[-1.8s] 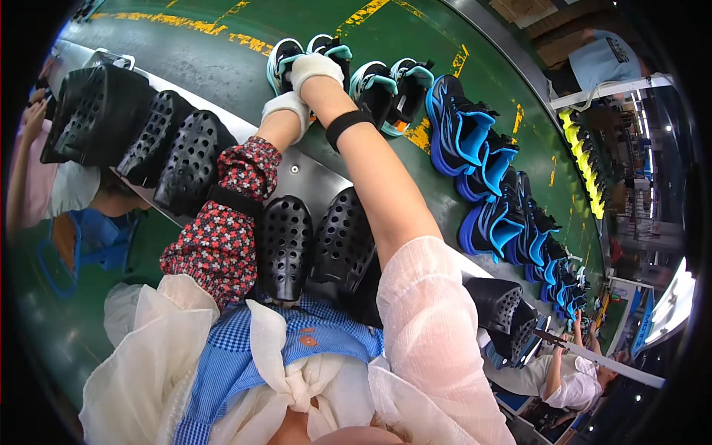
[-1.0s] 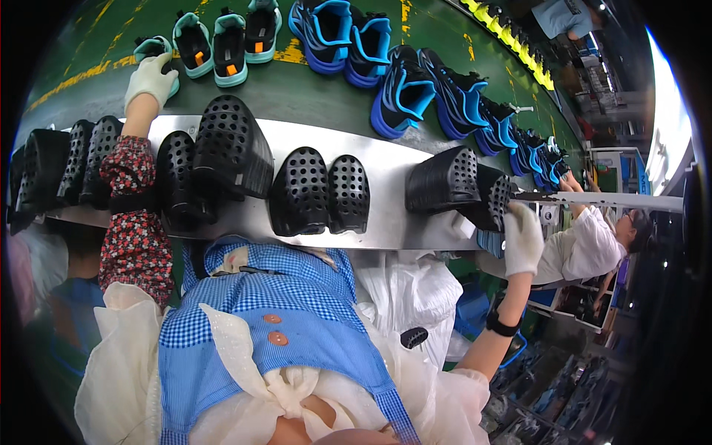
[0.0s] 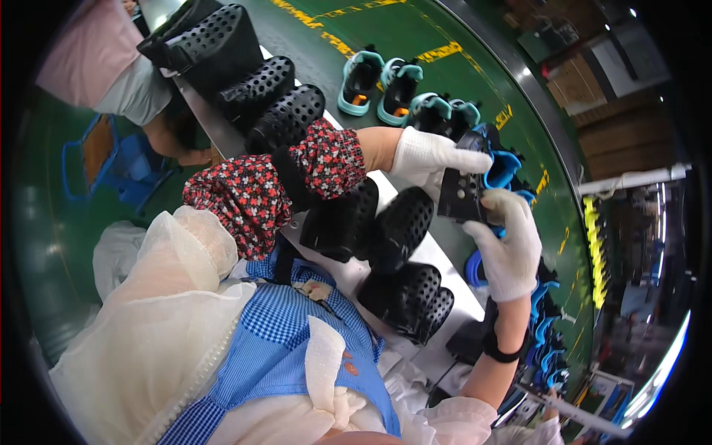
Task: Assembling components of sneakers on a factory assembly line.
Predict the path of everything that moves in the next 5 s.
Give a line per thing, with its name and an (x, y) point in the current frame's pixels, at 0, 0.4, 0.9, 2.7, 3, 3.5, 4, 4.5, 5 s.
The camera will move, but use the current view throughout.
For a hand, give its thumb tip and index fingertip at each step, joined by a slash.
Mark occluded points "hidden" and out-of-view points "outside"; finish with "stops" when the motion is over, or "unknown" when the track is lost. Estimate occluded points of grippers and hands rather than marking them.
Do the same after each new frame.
black and mint sneaker: (429, 113) (429, 113) (429, 113) (392, 120) (365, 100) (409, 156) stops
black and mint sneaker: (463, 116) (463, 116) (463, 116) (431, 121) (407, 105) (451, 172) (442, 171) stops
black and blue sneaker: (497, 165) (497, 165) (497, 165) (469, 157) (440, 142) (485, 195) (471, 192) stops
black and blue sneaker: (522, 222) (522, 222) hidden (499, 192) (474, 176) (518, 226) (496, 222) stops
black perforated shoe insert: (465, 178) (449, 101) (441, 97) hidden hidden hidden hidden hidden hidden
black perforated shoe insert: hidden hidden hidden hidden hidden hidden hidden (494, 320) (522, 263)
left hand: (487, 160)/(480, 182) (468, 99)/(466, 95) (404, 97)/(405, 85) (407, 132)/(420, 120) (392, 123)/(394, 115) (424, 190)/(443, 184) (444, 170)/(458, 169) (441, 184)/(448, 179) (492, 199)/(484, 180)
right hand: (472, 227)/(491, 204) (460, 131)/(466, 133) (445, 100)/(443, 111) (454, 171)/(464, 174) (432, 169)/(440, 170) (490, 232)/(498, 232) (496, 361)/(503, 354) (489, 343)/(500, 332) (519, 302)/(534, 283)

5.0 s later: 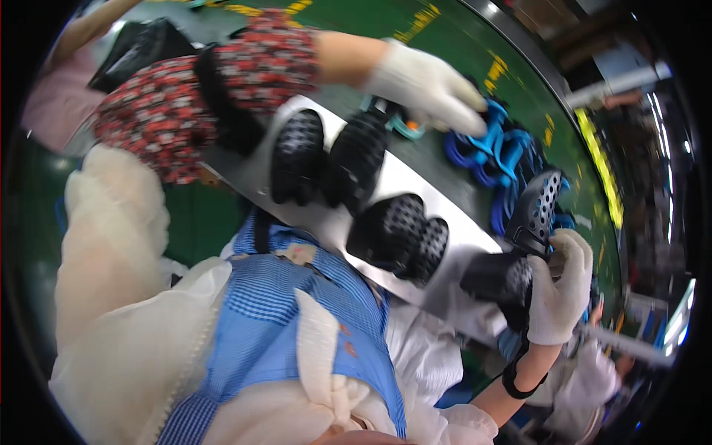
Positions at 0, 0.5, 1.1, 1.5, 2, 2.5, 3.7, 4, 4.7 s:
black and mint sneaker: (376, 109) (376, 109) (383, 102) (379, 87) (373, 83) (371, 84) (325, 78) stops
black perforated shoe insert: (536, 211) (416, 50) (398, 106) hidden hidden hidden hidden hidden hidden
black perforated shoe insert: hidden hidden (241, 42) (241, 42) (241, 42) (241, 42) outside (214, 16) (200, 112)
left hand: (474, 133)/(466, 109) (432, 4)/(426, 16) (363, 132)/(363, 124) (370, 122)/(371, 116) (370, 135)/(363, 129) (368, 129)/(362, 123) outside (231, 23)/outside (218, 126)/(213, 103)
right hand: (538, 264)/(555, 239) (423, 54)/(420, 69) (401, 103)/(419, 118) (386, 79)/(393, 88) (379, 79)/(386, 82) (376, 78)/(386, 83) (356, 87)/(355, 98) outside/(318, 13) (266, 90)/(276, 76)

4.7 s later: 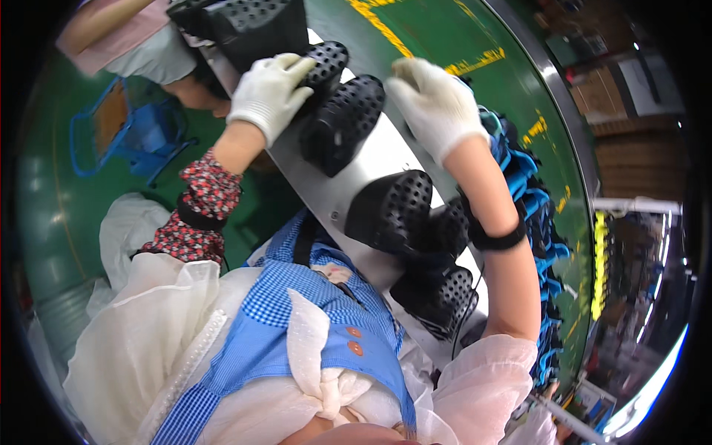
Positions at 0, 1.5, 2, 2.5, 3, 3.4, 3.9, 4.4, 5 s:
black and mint sneaker: hidden (456, 121) (466, 145) (464, 119) (464, 119) (464, 119) (452, 115) (450, 108) (439, 100)
black perforated shoe insert: (317, 65) (322, 84) stops
black perforated shoe insert: hidden hidden (524, 395) (520, 204) (483, 159) (471, 151) (474, 137) hidden hidden
left hand: (303, 89)/(309, 62) (429, 138)/(428, 126) (461, 175)/(456, 155) (542, 191)/(533, 195) (495, 156)/(492, 148) (483, 160)/(467, 161) (437, 158)/(440, 153) (434, 160)/(438, 151) (430, 146)/(427, 134)
right hand: (395, 81)/(400, 73) (489, 399)/(505, 397) (522, 402)/(539, 400) (526, 253)/(541, 226) (495, 188)/(502, 192) (485, 166)/(485, 179) (488, 134)/(494, 149) (457, 116)/(460, 117) (434, 99)/(441, 99)

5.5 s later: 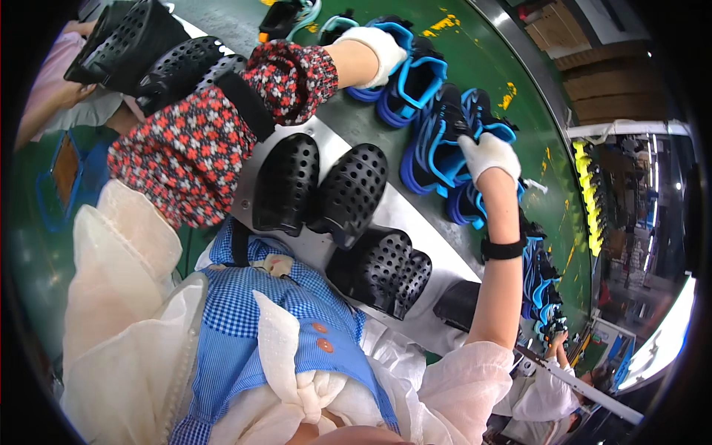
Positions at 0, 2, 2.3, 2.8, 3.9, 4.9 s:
black and blue sneaker: (380, 56) (378, 113) (378, 113) (373, 108) (281, 99) (281, 99)
black and blue sneaker: (436, 145) (383, 148) stops
black perforated shoe insert: (184, 63) (184, 63) (184, 63) (151, 75) (122, 64) (278, 76)
left hand: (377, 75)/(395, 59) (104, 132)/(114, 99) (109, 104)/(108, 79) (124, 111)/(144, 75) unknown
right hand: (461, 139)/(478, 149) (446, 211)/(451, 200) (418, 171)/(423, 160) (418, 93)/(422, 76) (238, 31)/(237, 41) (305, 215)/(363, 155)

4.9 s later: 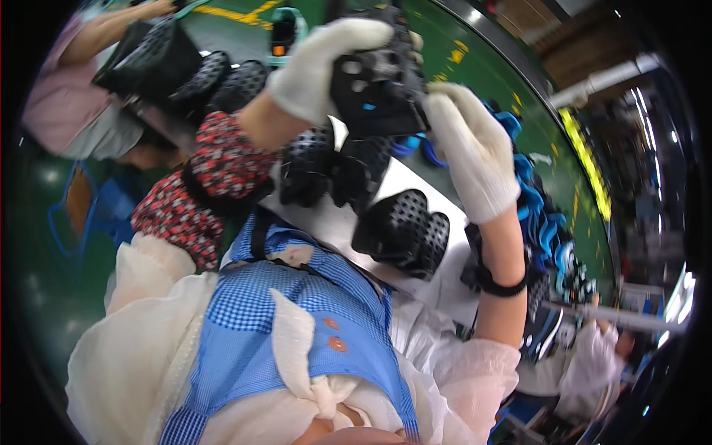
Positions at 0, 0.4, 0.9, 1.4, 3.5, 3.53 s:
black and blue sneaker: (407, 142) (407, 142) (407, 142) (344, 65) (335, 79) (335, 79)
black perforated shoe insert: (376, 72) (373, 34) (386, 72) hidden hidden hidden
left hand: (371, 33)/(402, 28) outside/(397, 1) (357, 61)/(347, 66) (342, 127)/(351, 114) (210, 132)/(222, 111) (208, 130)/(220, 108)
right hand: (424, 103)/(425, 100) (372, 69)/(403, 73) (392, 75)/(405, 95) (357, 73)/(375, 77) (410, 158)/(408, 146) (409, 159)/(408, 147)

